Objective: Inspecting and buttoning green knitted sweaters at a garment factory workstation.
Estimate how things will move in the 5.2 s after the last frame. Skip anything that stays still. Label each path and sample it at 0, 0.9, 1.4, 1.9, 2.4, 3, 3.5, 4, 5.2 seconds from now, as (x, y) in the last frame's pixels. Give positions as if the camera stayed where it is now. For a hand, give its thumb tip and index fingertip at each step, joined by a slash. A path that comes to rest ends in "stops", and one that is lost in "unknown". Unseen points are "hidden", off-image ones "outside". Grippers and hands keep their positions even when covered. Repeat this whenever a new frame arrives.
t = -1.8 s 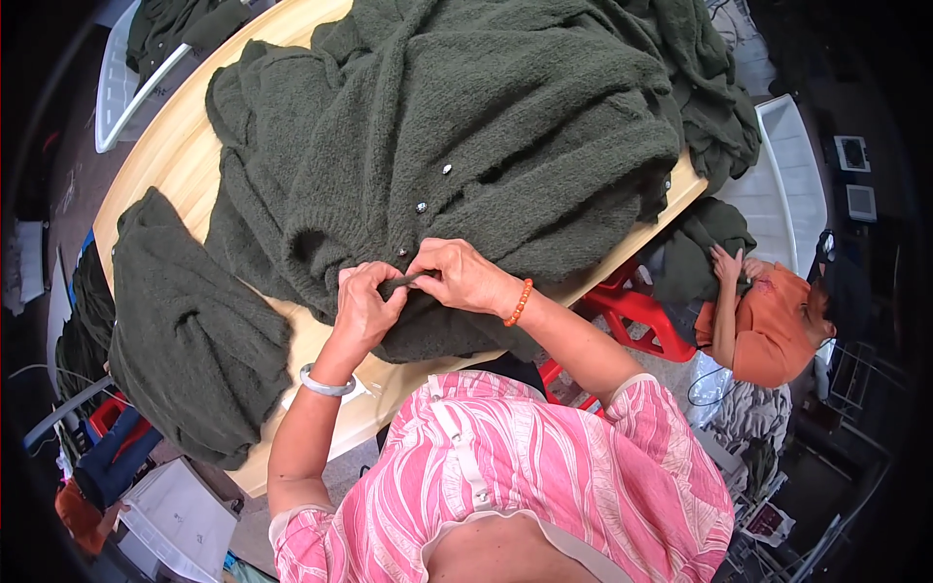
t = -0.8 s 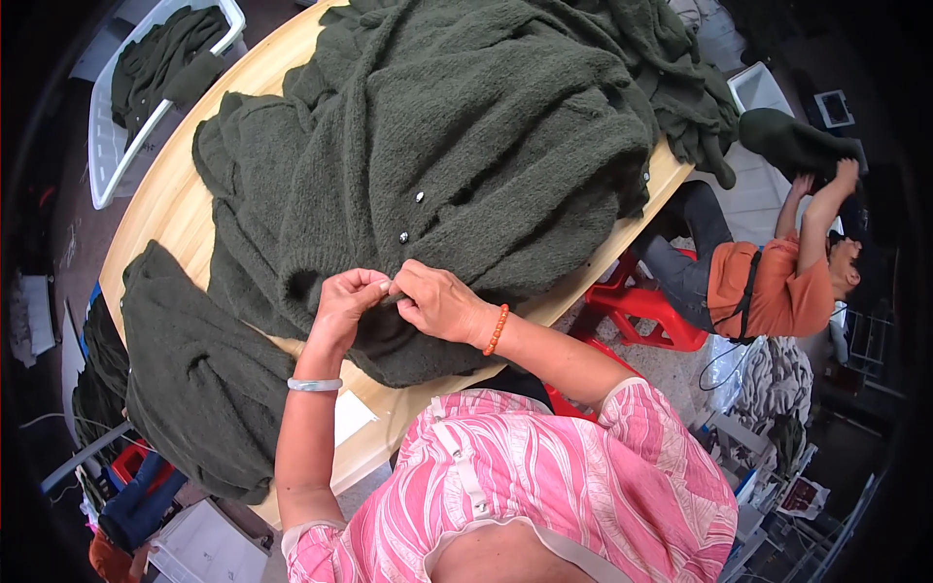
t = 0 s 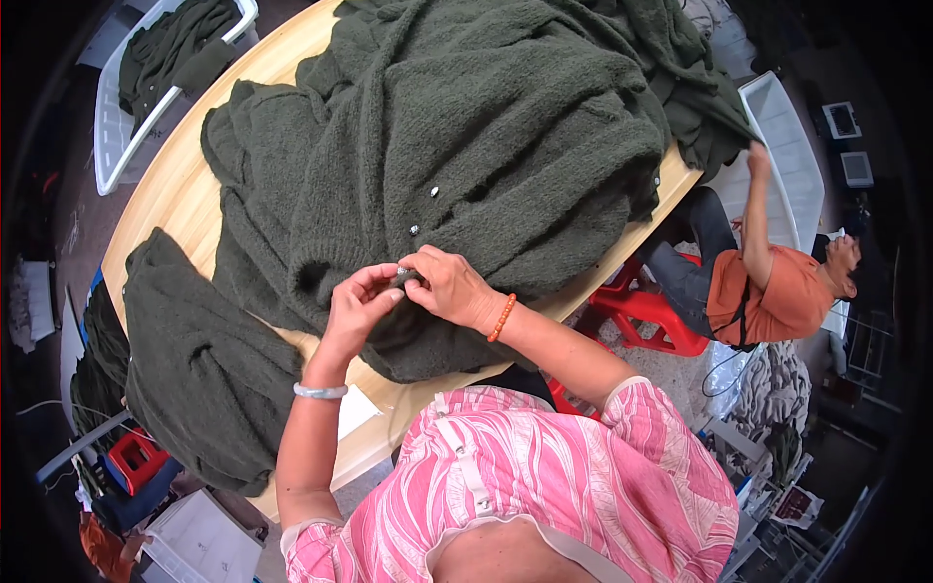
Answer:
dark green buttoned knit sweater: (437, 198) (437, 203) (435, 203) (434, 206) (443, 201) (447, 192) (445, 190) (445, 188) (448, 179)
left hand: (397, 287)/(399, 276) (388, 285)/(391, 281) (387, 285)/(387, 282) (391, 302)/(382, 298) (395, 294)/(393, 272) (422, 295)/(413, 297) (424, 300)/(416, 297) (411, 248)/(406, 242) (415, 253)/(413, 259)
right hand: (411, 283)/(406, 263) (417, 283)/(409, 277) (419, 277)/(412, 277) (404, 298)/(409, 295) (438, 272)/(438, 264) (420, 264)/(428, 272) (435, 290)/(434, 283) (442, 294)/(436, 285) (437, 262)/(426, 245)

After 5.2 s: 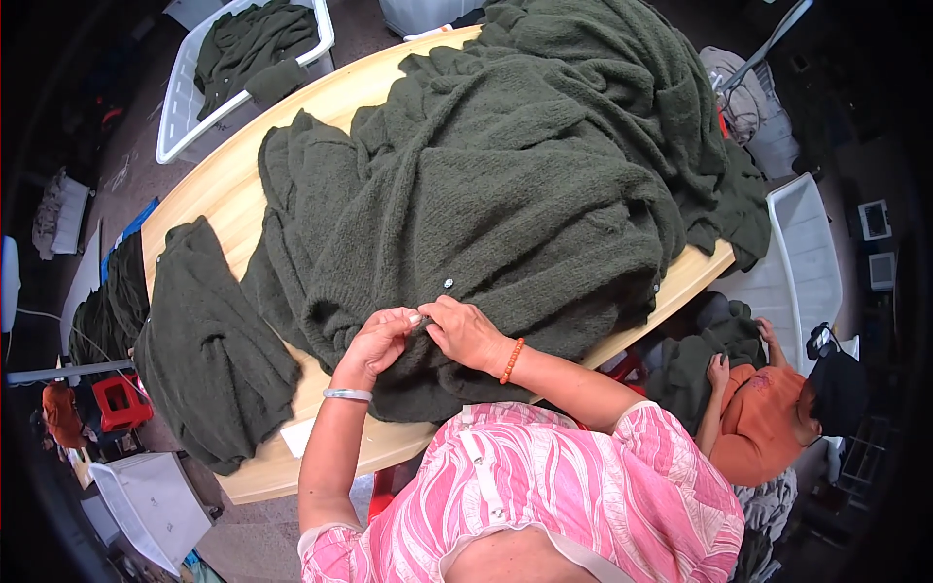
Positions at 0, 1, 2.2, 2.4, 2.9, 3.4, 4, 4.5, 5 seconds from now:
dark green buttoned knit sweater: (458, 259) (461, 262) (461, 270) (462, 268) (468, 263) (469, 265) (471, 266) (478, 263) (512, 249)
left hand: (415, 317)/(413, 321) (420, 329)/(420, 322) (423, 339)/(418, 339) (426, 343)/(416, 341) (451, 336)/(445, 311) (451, 340)/(443, 340) (449, 344)/(442, 338) (448, 330)/(446, 319) (445, 297)/(444, 294)
right hand: (431, 329)/(426, 313) (437, 331)/(436, 317) (439, 342)/(439, 342) (438, 339)/(442, 335) (466, 321)/(470, 325) (461, 333)/(463, 330) (466, 341)/(466, 331) (469, 333)/(465, 327) (458, 330)/(458, 323)

